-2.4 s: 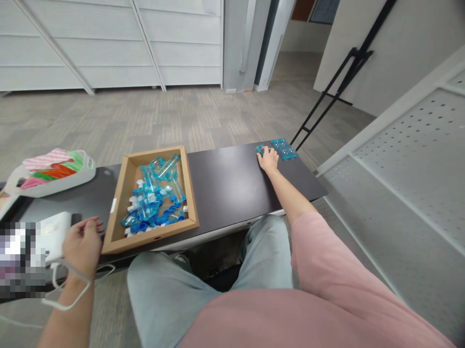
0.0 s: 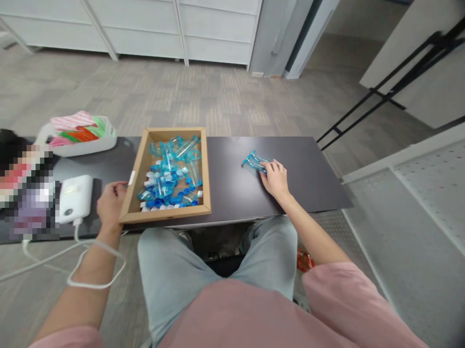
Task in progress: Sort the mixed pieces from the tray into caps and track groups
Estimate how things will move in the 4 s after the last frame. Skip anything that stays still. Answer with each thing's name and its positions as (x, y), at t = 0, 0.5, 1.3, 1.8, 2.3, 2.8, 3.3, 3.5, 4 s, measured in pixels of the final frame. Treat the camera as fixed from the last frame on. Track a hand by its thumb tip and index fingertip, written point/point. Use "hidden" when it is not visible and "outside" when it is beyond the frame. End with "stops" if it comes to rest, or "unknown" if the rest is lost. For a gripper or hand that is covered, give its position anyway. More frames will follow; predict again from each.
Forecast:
pair of clear blue track pieces: (256, 162) (224, 165) (234, 169) (182, 143) hidden hidden hidden hidden hidden
left hand: (120, 187)/(126, 184) (121, 186)/(128, 183) (123, 185)/(132, 182) (126, 185)/(133, 182) (128, 186)/(132, 181) (126, 186)/(126, 176) (125, 185)/(131, 177) stops
right hand: (261, 172)/(258, 164) (228, 173)/(224, 162) (239, 171)/(235, 165) (178, 139)/(185, 131) (269, 172)/(273, 165) (279, 179)/(286, 171) (279, 179)/(286, 172) (277, 183)/(274, 177) (180, 187)/(176, 177)

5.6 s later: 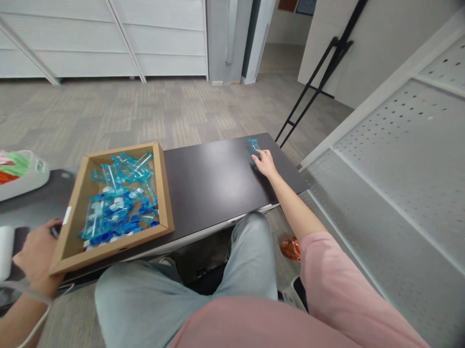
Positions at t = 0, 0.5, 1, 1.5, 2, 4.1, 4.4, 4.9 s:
clear blue track piece: (255, 148) (260, 145) (267, 141) stops
right hand: (251, 154)/(253, 150) (260, 152)/(260, 147) (267, 148)/(272, 140) (161, 172)/(159, 163) unknown

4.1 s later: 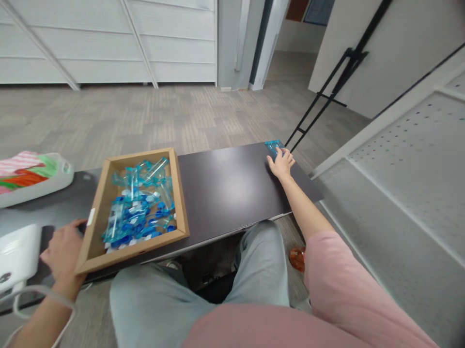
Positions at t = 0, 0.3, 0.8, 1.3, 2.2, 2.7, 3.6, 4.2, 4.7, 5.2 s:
clear blue straight track piece: hidden hidden (164, 201) (168, 188) (250, 165) (262, 151) stops
clear blue straight track piece: hidden hidden hidden hidden hidden hidden (152, 171) (143, 166) (213, 160) (249, 156)
left hand: (83, 233)/(90, 218) (89, 225)/(92, 218) (96, 223)/(95, 215) (96, 225)/(95, 216) (90, 226)/(93, 210) (94, 229)/(85, 204) (93, 225)/(99, 212) (93, 226)/(96, 211) (87, 224)/(91, 217) (84, 227)/(91, 215)
right hand: (269, 157)/(276, 148) (219, 169)/(217, 169) (166, 205)/(172, 195) (176, 181)/(174, 184) (252, 174)/(249, 166) (262, 157)/(261, 153) (154, 181)/(152, 178) (155, 180)/(151, 174) (217, 174)/(210, 163) (250, 168)/(248, 159)

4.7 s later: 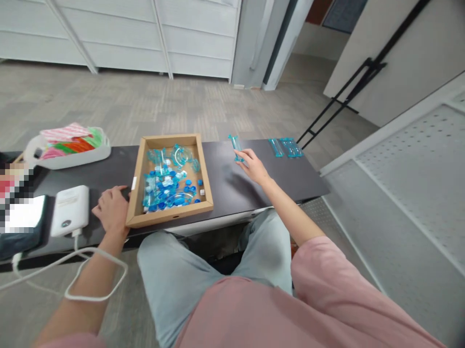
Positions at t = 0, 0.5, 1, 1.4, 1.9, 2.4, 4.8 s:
clear blue straight track piece: (237, 148) (264, 150) (268, 148) stops
right hand: (237, 162)/(231, 151) (263, 161)/(262, 153) (266, 159)/(266, 150) (242, 154)/(241, 150) (178, 180)/(174, 175) (178, 169)/(181, 167) (261, 180)/(261, 175)

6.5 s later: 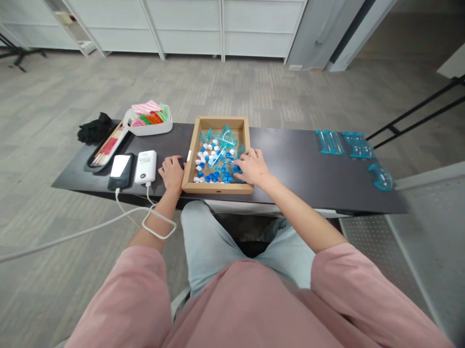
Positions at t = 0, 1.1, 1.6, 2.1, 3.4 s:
clear blue curved track piece: (238, 162) (357, 168) (369, 176) stops
right hand: (229, 176)/(230, 168) (341, 175)/(345, 167) (354, 183)/(359, 179) (354, 182)/(366, 174) (236, 168)/(231, 160)

